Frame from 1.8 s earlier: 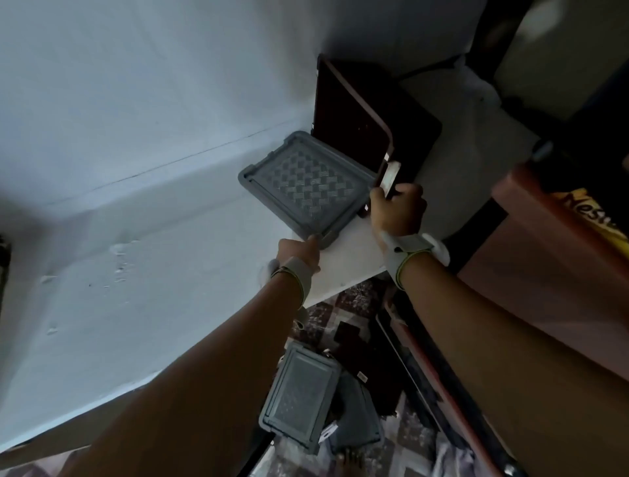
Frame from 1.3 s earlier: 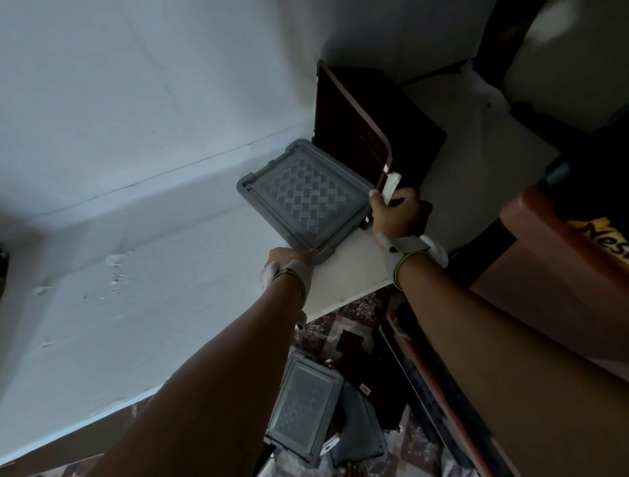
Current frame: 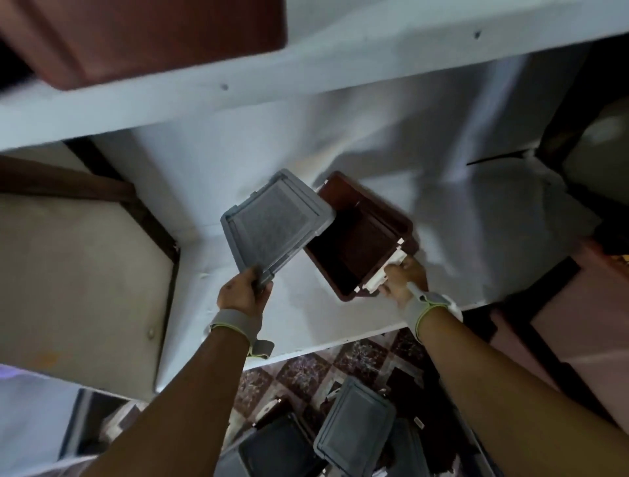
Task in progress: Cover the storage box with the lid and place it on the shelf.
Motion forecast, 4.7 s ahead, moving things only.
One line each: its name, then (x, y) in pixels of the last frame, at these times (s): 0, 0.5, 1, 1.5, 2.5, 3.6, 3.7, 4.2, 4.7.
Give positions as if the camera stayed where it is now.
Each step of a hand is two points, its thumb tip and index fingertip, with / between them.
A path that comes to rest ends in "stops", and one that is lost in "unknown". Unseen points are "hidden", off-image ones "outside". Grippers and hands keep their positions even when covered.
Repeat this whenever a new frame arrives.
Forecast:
gray woven-pattern lid: (275, 224) (236, 271) (249, 301) (267, 292) (276, 303) (271, 317) (272, 316) (273, 316) (275, 331)
maroon storage box with white latches: (360, 236) (302, 292) (310, 325) (299, 343) (279, 357) (273, 372) (273, 373) (275, 374) (275, 400)
left hand: (257, 272)/(257, 274) (168, 299)/(174, 294) (162, 295)/(166, 312) (187, 257)/(184, 284) (212, 308)/(208, 304) (199, 317)/(197, 327) (196, 316)/(198, 327) (207, 316)/(205, 328) (201, 332)/(204, 349)
right hand: (388, 270)/(386, 261) (336, 290)/(345, 276) (341, 283)/(341, 278) (320, 243)/(329, 260) (332, 281)/(339, 284) (337, 287)/(346, 294) (341, 285)/(349, 295) (331, 289)/(345, 314) (353, 307)/(361, 346)

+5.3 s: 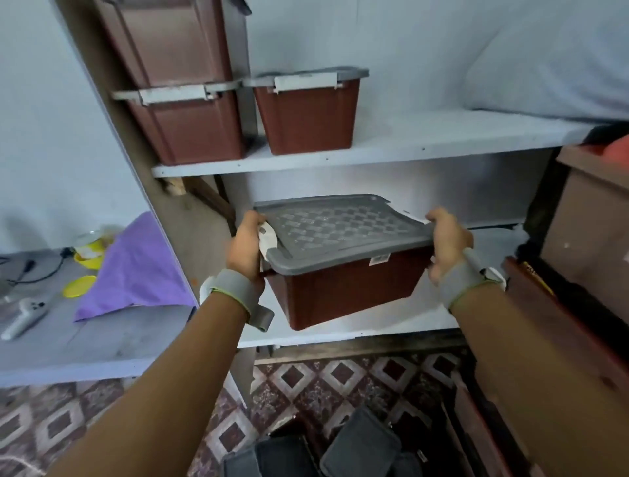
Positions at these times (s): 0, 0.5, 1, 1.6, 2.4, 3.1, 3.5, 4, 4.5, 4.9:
gray woven-pattern lid: (339, 227) (387, 43) outside outside outside hidden hidden hidden hidden hidden
maroon storage box with white latches: (349, 283) (392, 138) outside outside (302, 17) (297, 12) hidden hidden hidden hidden
left hand: (270, 218)/(279, 226) (242, 41)/(255, 60) outside outside (276, 18)/(280, 45) (312, 141)/(310, 152) (288, 292)/(286, 299) (260, 417)/(260, 425) (258, 464)/(256, 471) (263, 467)/(260, 469)
right hand: (425, 216)/(427, 224) outside/(549, 29) outside outside (338, 7)/(354, 15) (329, 134)/(329, 145) (313, 280)/(314, 288) (289, 402)/(291, 409) (273, 472)/outside outside

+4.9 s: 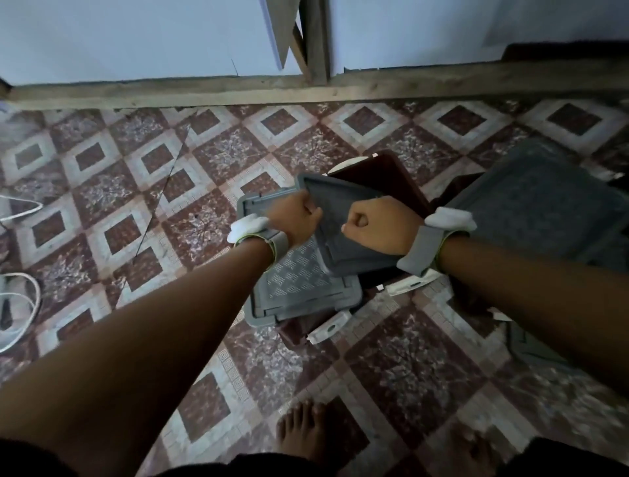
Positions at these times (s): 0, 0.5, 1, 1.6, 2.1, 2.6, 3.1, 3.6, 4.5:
gray woven-pattern lid: (295, 270) (295, 270) (285, 258) (291, 247) (209, 236) (150, 208) (188, 246) (198, 262) (188, 299)
maroon storage box with white latches: (310, 327) (310, 327) (292, 336) (300, 322) (254, 280) (190, 309) (217, 328) (206, 379) (206, 379)
left hand: (317, 206)/(311, 210) (278, 209)/(270, 211) (243, 286)/(233, 278) (254, 270)/(243, 276) (161, 273)/(164, 285) (116, 272)/(141, 273) (138, 288)/(155, 301) (137, 293)/(148, 299) (102, 314)/(85, 317)
right hand: (341, 225)/(355, 233) (315, 220)/(335, 224) (308, 333)/(320, 346) (321, 319)/(322, 328) (271, 291)/(269, 292) (250, 280)/(248, 271) (306, 300)/(296, 289) (287, 265)/(294, 266) (257, 265)/(291, 247)

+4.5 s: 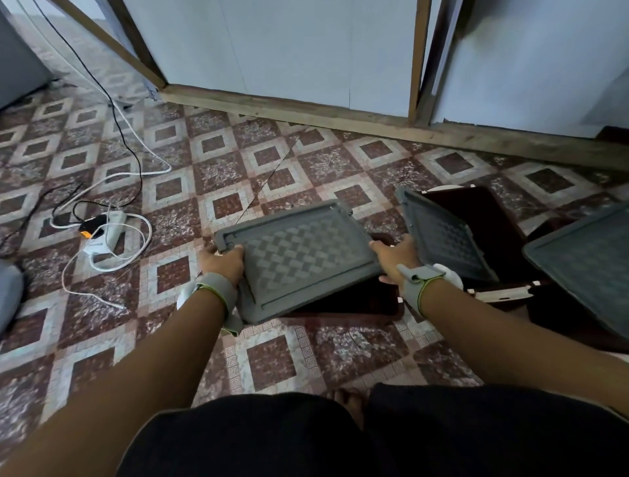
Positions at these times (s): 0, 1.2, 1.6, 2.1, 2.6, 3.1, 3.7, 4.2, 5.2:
gray woven-pattern lid: (298, 258) (327, 271) (332, 271) (328, 274) (327, 275) (327, 277) (313, 263) (391, 31) hidden
maroon storage box with white latches: (344, 303) (332, 319) (334, 320) (329, 321) (329, 324) (330, 326) (316, 315) (410, 167) hidden
left hand: (242, 244)/(223, 245) (266, 279)/(262, 274) (266, 279)/(265, 278) (263, 277)/(262, 277) (265, 284)/(252, 280) (264, 271)/(261, 275) (254, 254)/(250, 273) (213, 6)/(239, 41) unknown
right hand: (373, 238)/(399, 235) (390, 269)/(396, 258) (396, 271)/(402, 263) (390, 270)/(397, 262) (388, 271)/(400, 271) (397, 260)/(398, 272) (379, 241)/(385, 256) outside/(540, 37) unknown

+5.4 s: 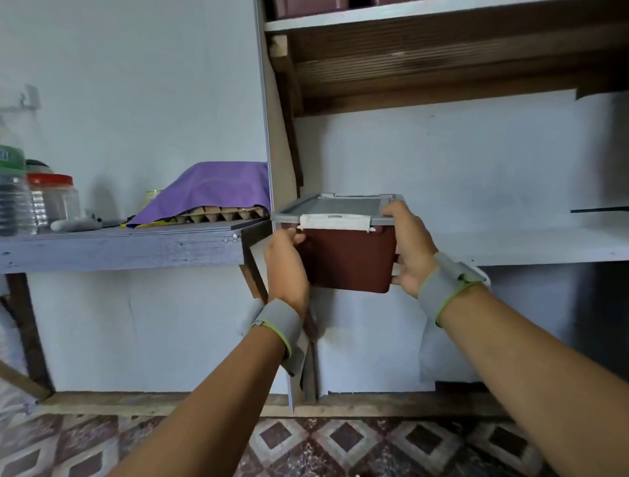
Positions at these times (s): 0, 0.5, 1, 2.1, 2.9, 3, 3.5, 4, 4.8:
gray woven-pattern lid: (342, 208) (333, 209) (326, 208) stops
maroon storage box with white latches: (346, 256) (338, 241) (331, 232) stops
left hand: (290, 231)/(305, 227) (313, 260)/(316, 254) (318, 268)/(304, 250) (304, 356)/(302, 348) outside outside outside outside outside
right hand: (380, 209)/(374, 219) (369, 243)/(379, 243) (355, 271)/(357, 242) (341, 373)/(341, 350) outside outside outside outside outside

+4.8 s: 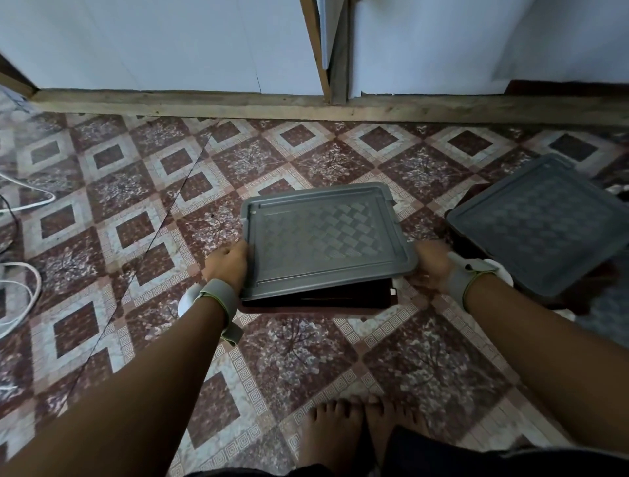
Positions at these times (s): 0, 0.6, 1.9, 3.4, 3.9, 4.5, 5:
gray woven-pattern lid: (322, 240) (319, 257) (341, 278) (393, 100) hidden hidden hidden
maroon storage box with white latches: (324, 298) (322, 312) (342, 333) (393, 228) hidden hidden hidden
left hand: (245, 240)/(247, 257) (255, 258)/(252, 260) (267, 276)/(262, 270) (245, 12)/(250, 82) unknown
right hand: (402, 251)/(401, 259) (389, 257)/(402, 266) (408, 263)/(421, 261) (548, 51)/(538, 96) unknown

